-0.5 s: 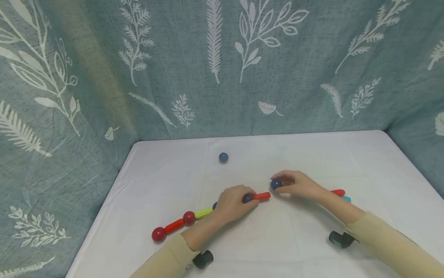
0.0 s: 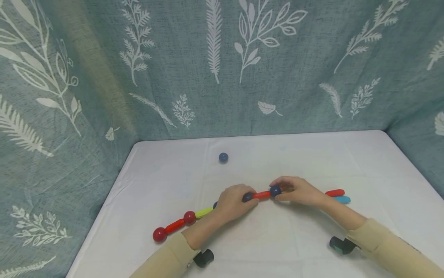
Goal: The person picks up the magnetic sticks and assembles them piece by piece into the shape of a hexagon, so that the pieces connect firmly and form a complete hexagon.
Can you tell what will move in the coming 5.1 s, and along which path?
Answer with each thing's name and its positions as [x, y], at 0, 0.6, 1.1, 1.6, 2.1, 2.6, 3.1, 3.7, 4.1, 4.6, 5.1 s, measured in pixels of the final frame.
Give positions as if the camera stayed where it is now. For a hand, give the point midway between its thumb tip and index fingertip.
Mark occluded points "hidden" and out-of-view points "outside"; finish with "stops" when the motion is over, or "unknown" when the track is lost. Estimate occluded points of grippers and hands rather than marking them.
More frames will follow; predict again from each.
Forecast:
chain of magnetic sticks and balls: [214, 208] [215, 206] [232, 193] [233, 188] [229, 186] [226, 190] [219, 203] [223, 210] stops
dark blue magnetic ball: [275, 191] [275, 190] [284, 179] [282, 174] [278, 172] [274, 172] [259, 175] [255, 176] stops
left hand: [248, 196] [242, 195] [195, 205] [198, 219] [225, 233] [242, 242] [255, 238] [270, 227] [248, 186] [245, 176] [245, 176]
right hand: [263, 190] [253, 194] [263, 180] [262, 175] [257, 174] [255, 174] [241, 177] [237, 178] [247, 175] [296, 182] [319, 189]

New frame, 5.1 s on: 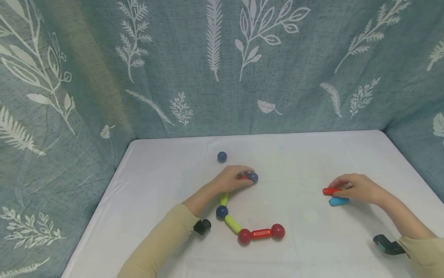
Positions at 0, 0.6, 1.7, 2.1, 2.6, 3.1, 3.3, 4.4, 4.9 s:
chain of magnetic sticks and balls: [222, 212] [222, 214] [218, 223] [215, 228] [213, 233] stops
dark blue magnetic ball: [253, 178] [252, 179] [244, 180] [237, 179] [229, 180] [227, 180] [228, 180] [229, 181] hidden
dark blue magnetic ball: [222, 157] [222, 157] [222, 157] [222, 157] [222, 157] [224, 157] [232, 159] [254, 174] [255, 175]
red magnetic stick: [332, 191] [288, 182] [257, 179] [250, 178] [242, 180] [241, 179] [241, 179] [242, 180] [245, 180]
left hand: [244, 176] [242, 177] [238, 179] [236, 181] [229, 181] [228, 181] [228, 181] [229, 181] [240, 178]
right hand: [318, 189] [276, 182] [249, 178] [241, 177] [227, 162] [215, 159] [221, 161] [242, 172] [245, 173]

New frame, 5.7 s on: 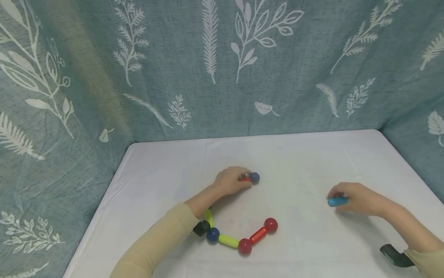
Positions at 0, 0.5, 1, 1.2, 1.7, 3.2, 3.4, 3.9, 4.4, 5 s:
chain of magnetic sticks and balls: [213, 235] [213, 235] [213, 235] [213, 235] [213, 235] [216, 206] [216, 207] [219, 211] [229, 198] [231, 191]
dark blue magnetic ball: hidden hidden hidden hidden hidden [251, 182] [251, 185] [251, 185] [264, 170] [266, 166]
dark blue magnetic ball: [255, 178] [254, 177] [254, 178] [255, 178] [256, 176] [277, 188] [277, 194] [280, 192] [283, 190] [284, 187]
red magnetic stick: [246, 180] [245, 180] [245, 179] [246, 179] hidden [265, 186] [264, 190] [263, 189] [273, 175] [274, 173]
light blue magnetic stick: [338, 202] [289, 189] [268, 180] [267, 180] [262, 176] [274, 203] [274, 210] [274, 210] [280, 202] [279, 198]
left hand: [242, 178] [242, 178] [242, 178] [243, 178] [248, 187] [259, 223] [259, 222] [226, 181] [230, 175] [232, 170]
right hand: [316, 200] [276, 189] [254, 179] [254, 179] [245, 177] [263, 201] [264, 208] [251, 189] [259, 176] [261, 173]

